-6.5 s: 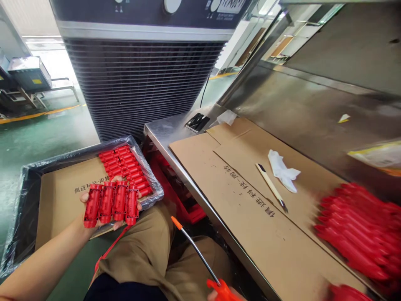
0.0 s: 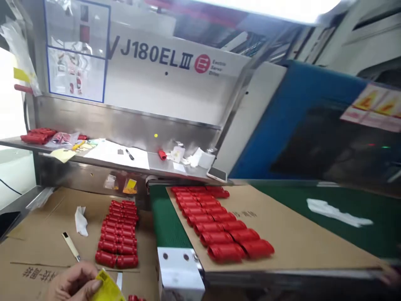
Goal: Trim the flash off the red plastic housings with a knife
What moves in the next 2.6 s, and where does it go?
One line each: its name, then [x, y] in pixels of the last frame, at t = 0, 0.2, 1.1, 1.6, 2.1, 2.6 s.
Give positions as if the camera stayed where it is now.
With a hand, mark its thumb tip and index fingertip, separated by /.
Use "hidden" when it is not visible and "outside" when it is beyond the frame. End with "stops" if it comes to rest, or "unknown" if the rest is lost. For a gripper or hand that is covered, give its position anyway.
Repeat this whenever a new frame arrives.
yellow label sheet: hidden [76, 220] [89, 165] [92, 163] [95, 165] [97, 164]

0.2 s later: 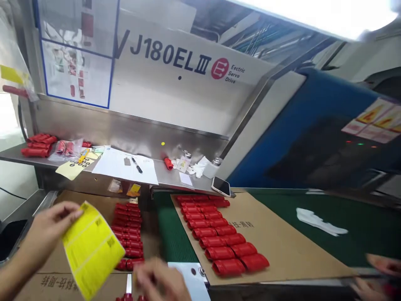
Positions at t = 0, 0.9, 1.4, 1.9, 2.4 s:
yellow label sheet: [92, 248] [95, 174] [98, 174] [101, 175] [103, 175]
left hand: [84, 211]/[81, 215] [103, 156]/[101, 154] [86, 149]/[88, 149] unknown
right hand: [137, 263]/[132, 263] [116, 161]/[120, 171] [96, 165]/[97, 166] [98, 162]/[100, 164] [95, 154]/[95, 150]

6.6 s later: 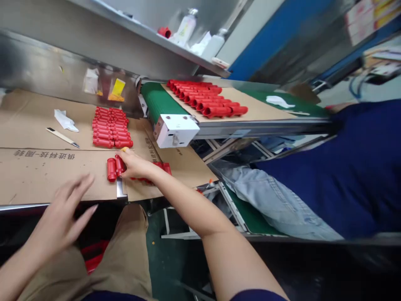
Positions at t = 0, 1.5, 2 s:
red plastic housing: [112, 169] [104, 170] [89, 173]
red plastic housing: [120, 166] [118, 181] [98, 176]
left hand: [89, 201]/[92, 172] [104, 179]/[111, 159] [83, 186]/[89, 160]
right hand: [121, 174]/[113, 153] [110, 197]/[123, 165] [91, 192]/[104, 163]

